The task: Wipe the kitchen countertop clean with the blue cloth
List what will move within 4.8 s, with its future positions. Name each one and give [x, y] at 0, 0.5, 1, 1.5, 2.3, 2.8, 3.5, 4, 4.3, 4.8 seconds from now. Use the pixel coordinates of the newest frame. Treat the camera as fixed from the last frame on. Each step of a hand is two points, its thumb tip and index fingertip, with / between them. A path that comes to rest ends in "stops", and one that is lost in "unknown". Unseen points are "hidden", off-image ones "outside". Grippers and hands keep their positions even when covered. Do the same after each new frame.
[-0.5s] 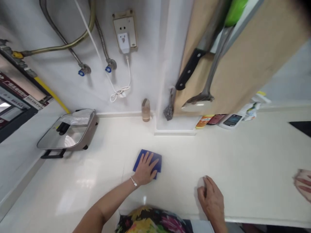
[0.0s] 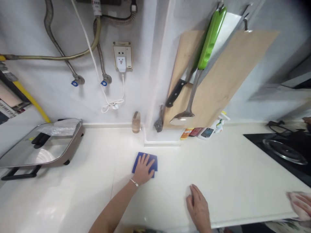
blue cloth: [145, 164] [120, 159] [130, 145] [133, 141] [168, 176] [168, 174] [200, 150] [199, 144] [194, 143] [190, 161]
left hand: [152, 171]/[154, 160] [128, 161]/[128, 152] [137, 146]/[137, 139] [140, 142]/[139, 136] [170, 176]/[169, 165] [129, 167]/[128, 160] unknown

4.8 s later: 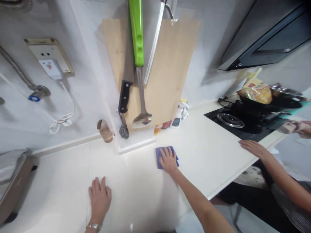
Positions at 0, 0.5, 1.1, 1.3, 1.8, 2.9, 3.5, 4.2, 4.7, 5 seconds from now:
blue cloth: [167, 157] [173, 199] [198, 184] [178, 178] [141, 198] [165, 153] [153, 157] [125, 171] [146, 201] [176, 203]
right hand: [161, 158]/[161, 149] [168, 203]/[163, 187] [192, 182]/[194, 172] [171, 176]/[174, 166] [133, 204]/[131, 187] [161, 153]/[162, 146] [149, 156]/[152, 149] [120, 175]/[120, 163] [141, 205]/[136, 190] [172, 205]/[166, 190]

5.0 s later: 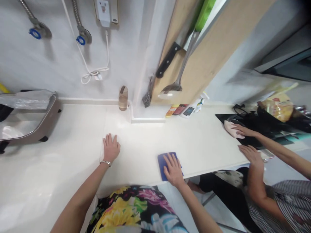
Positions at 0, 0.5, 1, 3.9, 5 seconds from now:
blue cloth: [170, 166] [174, 170] [144, 167] [180, 163] [180, 122]
left hand: [118, 143]/[116, 136] [99, 151]/[95, 144] [95, 159]/[88, 151] [110, 150]/[105, 140] [127, 145]/[123, 137]
right hand: [166, 167]/[164, 156] [168, 169]/[171, 159] [135, 171]/[137, 157] [176, 160]/[176, 151] [176, 120]/[177, 116]

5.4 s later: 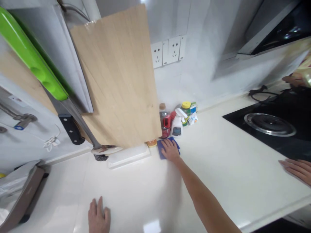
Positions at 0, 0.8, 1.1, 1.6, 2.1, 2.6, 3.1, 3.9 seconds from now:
blue cloth: [168, 148] [169, 148] [168, 148] [173, 168] [155, 212] [136, 217] [134, 218] [145, 170]
left hand: [105, 209]/[101, 198] [105, 209]/[101, 197] [105, 209]/[101, 199] [105, 210]/[101, 199] [106, 211]/[103, 200] [142, 218]/[141, 201] [142, 221]/[141, 203] [153, 172]/[152, 162]
right hand: [163, 149]/[161, 141] [164, 150]/[162, 142] [163, 149]/[162, 141] [166, 169]/[165, 159] [147, 214]/[146, 197] [167, 229]/[162, 215] [179, 230]/[178, 218] [180, 229]/[179, 217]

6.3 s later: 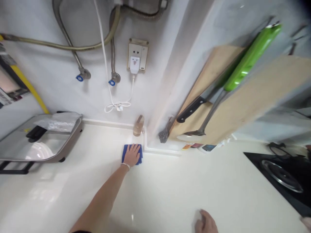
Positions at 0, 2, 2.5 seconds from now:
blue cloth: [132, 154] [121, 142] [123, 135]
left hand: [138, 153]/[140, 146] [128, 141]/[127, 135] [130, 135]/[131, 130]

